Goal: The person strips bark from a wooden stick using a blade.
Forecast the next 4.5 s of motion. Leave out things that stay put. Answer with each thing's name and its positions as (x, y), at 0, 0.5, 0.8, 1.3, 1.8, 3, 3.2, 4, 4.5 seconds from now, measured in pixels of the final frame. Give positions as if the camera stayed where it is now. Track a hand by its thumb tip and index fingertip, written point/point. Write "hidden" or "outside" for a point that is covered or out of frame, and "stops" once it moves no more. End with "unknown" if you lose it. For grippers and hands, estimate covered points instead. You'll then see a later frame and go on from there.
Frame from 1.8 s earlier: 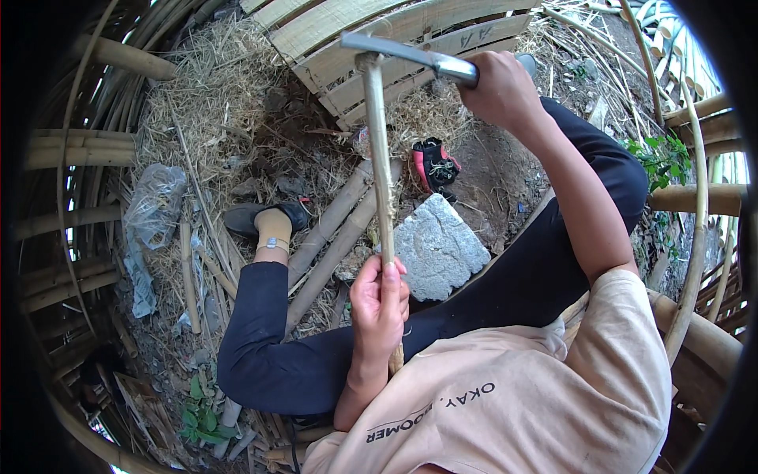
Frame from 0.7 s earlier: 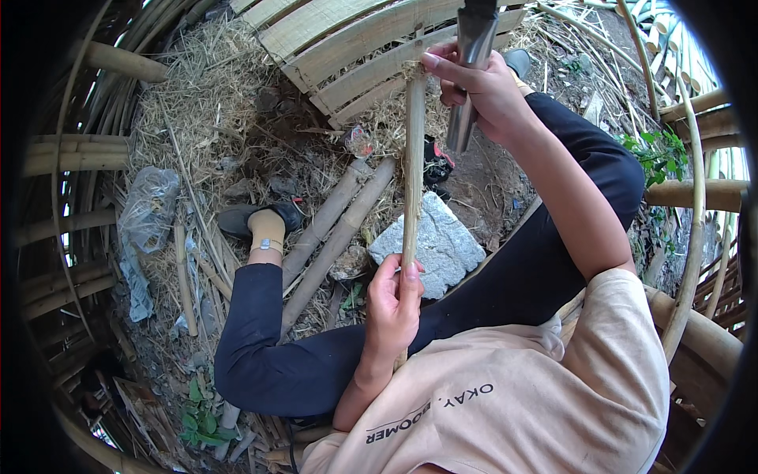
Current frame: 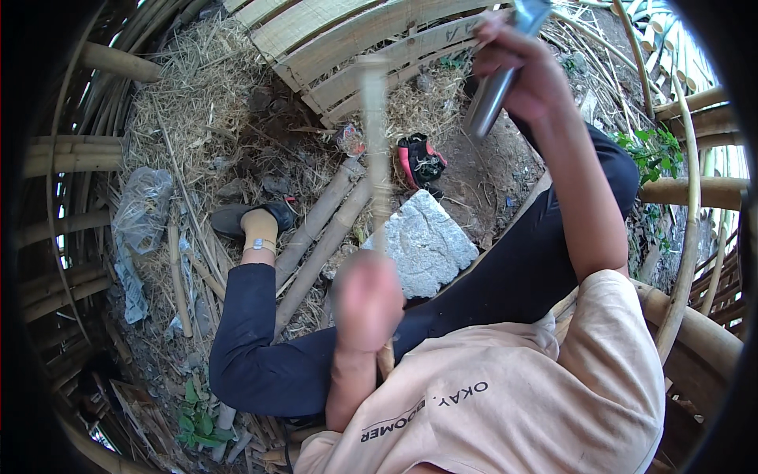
long wooden stick: (380, 207) (345, 206) (345, 207) (374, 207) (339, 209) (344, 215) (358, 214) (351, 216) (372, 211)
steel blade with metal handle: (519, 36) (486, 40) (448, 50) (419, 70) (416, 99) (398, 108) (429, 72) (378, 151) (421, 61)
left hand: (375, 263)/(385, 270) (356, 256)/(367, 264) (356, 258)/(366, 267) (377, 265)/(390, 280) (350, 255)/(361, 265) (357, 260)/(373, 272) (362, 259)/(376, 270) (360, 256)/(374, 269) (374, 264)/(387, 278)
right hand: (500, 23)/(492, 23) (458, 46)/(460, 45) (436, 74)/(446, 60) (446, 84)/(434, 69) (443, 96)/(440, 90) (429, 103)/(427, 93) (455, 83)/(445, 70) (411, 149)/(408, 139) (450, 67)/(441, 49)

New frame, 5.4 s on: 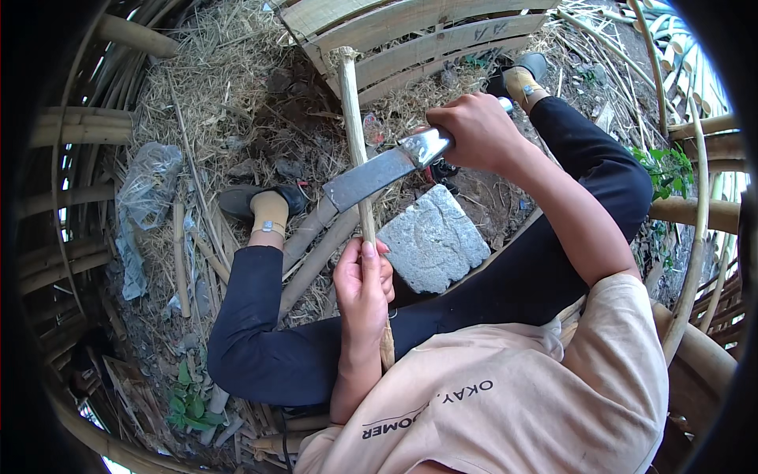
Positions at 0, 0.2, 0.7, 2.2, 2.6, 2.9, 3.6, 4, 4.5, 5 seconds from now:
long wooden stick: (371, 200) (364, 201) (362, 198) (378, 198) (375, 201) (376, 199) (366, 195) (395, 202) (369, 198) (367, 202)
steel blade with metal handle: (411, 154) (408, 162) (406, 159) (420, 134) (403, 144) (417, 81) (407, 150) (437, 57) (409, 140) (409, 108)
right hand: (447, 141)/(448, 133) (444, 150)/(444, 140) (438, 155)/(436, 144) (452, 126)/(447, 115) (437, 147)/(433, 133) (447, 92)/(438, 78) (438, 144)/(434, 134) (462, 79)/(449, 56) (446, 141)/(436, 128) (450, 114)/(442, 96)

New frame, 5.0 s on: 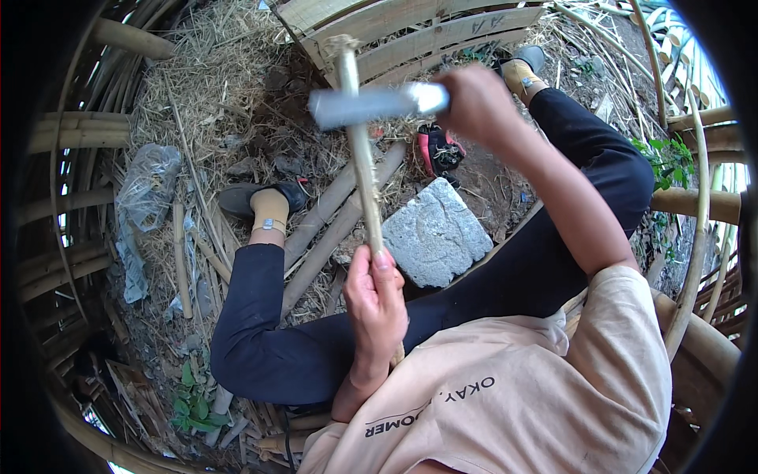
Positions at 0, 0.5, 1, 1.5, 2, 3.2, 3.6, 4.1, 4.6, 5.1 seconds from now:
long wooden stick: (368, 196) (367, 194) (372, 191) (404, 190) (377, 187) (386, 190) (367, 191) (380, 195) (385, 186) (388, 186)
steel blade with metal handle: (407, 101) (472, 51) (407, 150) (448, 43) (406, 140) (416, 135) (405, 146) (419, 96) (466, 65) (430, 71)
left hand: (384, 250)/(394, 264) (374, 239)/(388, 254) (367, 248)/(388, 270) (397, 250)/(412, 274) (372, 244)/(391, 264) (385, 242)/(400, 257) (374, 242)/(390, 258) (388, 247)/(400, 264) (389, 244)/(402, 258) (395, 250)/(406, 264)
right hand: (449, 106)/(441, 89) (473, 65)/(468, 51) (437, 143)/(431, 133) (480, 59)/(468, 35) (448, 140)/(442, 129) (447, 122)/(445, 111) (447, 142)/(445, 131) (450, 84)/(443, 70) (492, 68)/(482, 54) (465, 72)/(459, 57)

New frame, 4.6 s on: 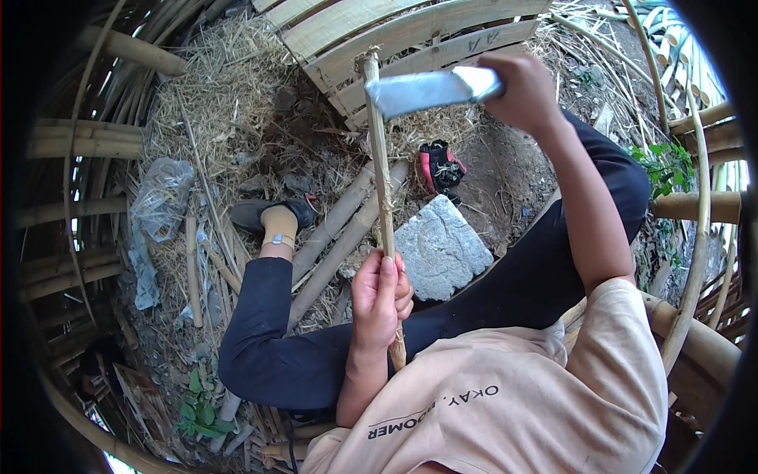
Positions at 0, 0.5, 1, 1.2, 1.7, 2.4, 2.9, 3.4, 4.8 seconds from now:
long wooden stick: (384, 204) (386, 204) (390, 204) (388, 206) (399, 210) (392, 208) (391, 208) (374, 207) (374, 195)
steel blade with metal handle: (459, 85) (426, 93) (481, 59) (439, 104) (437, 86) (429, 119) (535, 31) (436, 99) (416, 143)
left hand: (387, 258)/(400, 271) (393, 263)/(403, 276) (394, 259)/(406, 270) (393, 258)/(404, 269) (397, 265)/(409, 282) (401, 265)/(408, 282) (398, 262)/(405, 277) (380, 254)/(391, 267) (365, 243)/(383, 263)
right hand: (484, 88)/(474, 74) (459, 93)/(453, 78) (479, 76)/(479, 67) (469, 110)/(457, 96) (464, 86)/(458, 72) (462, 117)/(456, 105) (502, 40)/(521, 53) (462, 118)/(461, 102) (446, 152)/(443, 137)

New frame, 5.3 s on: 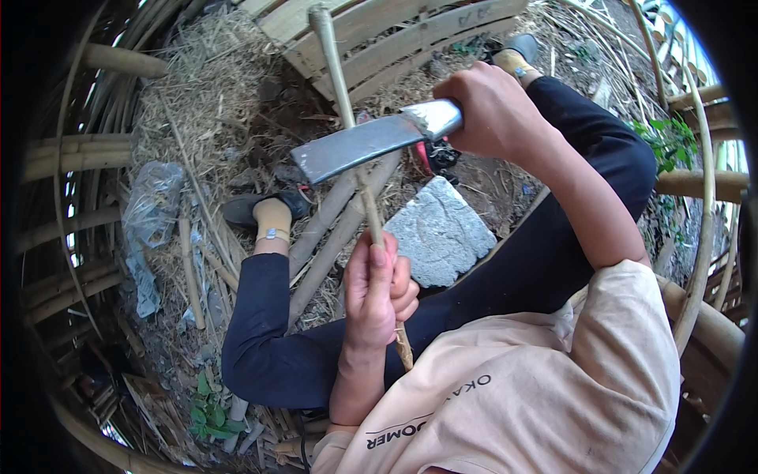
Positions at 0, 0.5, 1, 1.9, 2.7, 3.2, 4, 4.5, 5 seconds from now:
long wooden stick: (365, 187) (405, 189) (367, 184) (362, 179) (388, 187) (382, 187) (366, 182) (382, 184) (389, 188)
steel blade with metal handle: (411, 126) (461, 24) (416, 115) (409, 130) (417, 89) (406, 70) (396, 85) (417, 41) (424, 50)
left hand: (373, 245)/(392, 261) (405, 255)/(418, 274) (371, 237)/(391, 243) (372, 241)/(391, 244) (401, 243)/(412, 252) (398, 242)/(410, 251) (381, 240)/(393, 247) (391, 243)/(403, 249) (394, 245)/(407, 247)
right hand: (459, 125)/(448, 109) (493, 49)/(494, 40) (450, 116)/(442, 105) (455, 127)/(445, 116) (452, 100)/(440, 86) (446, 69)/(434, 54) (444, 76)/(438, 68) (447, 53)/(438, 43) (465, 64)/(457, 51)

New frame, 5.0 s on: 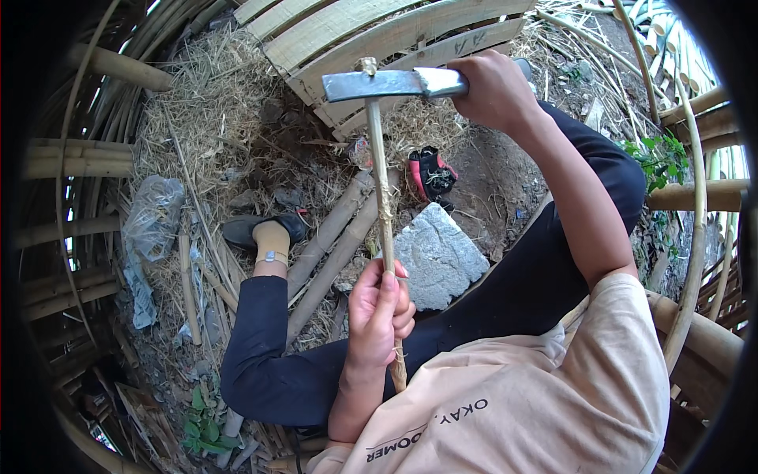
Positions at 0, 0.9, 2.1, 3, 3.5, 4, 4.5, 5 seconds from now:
steel blade with metal handle: (420, 82) (404, 131) (435, 128) (428, 129) (427, 112) (431, 58) (484, 54) (467, 65)
right hand: (459, 96)/(452, 83) (446, 127)/(445, 120) (436, 102)/(451, 99) (462, 113)/(448, 96) (461, 109)/(438, 84) (461, 93)/(446, 71) (466, 78)/(475, 75) (461, 91)/(458, 77)

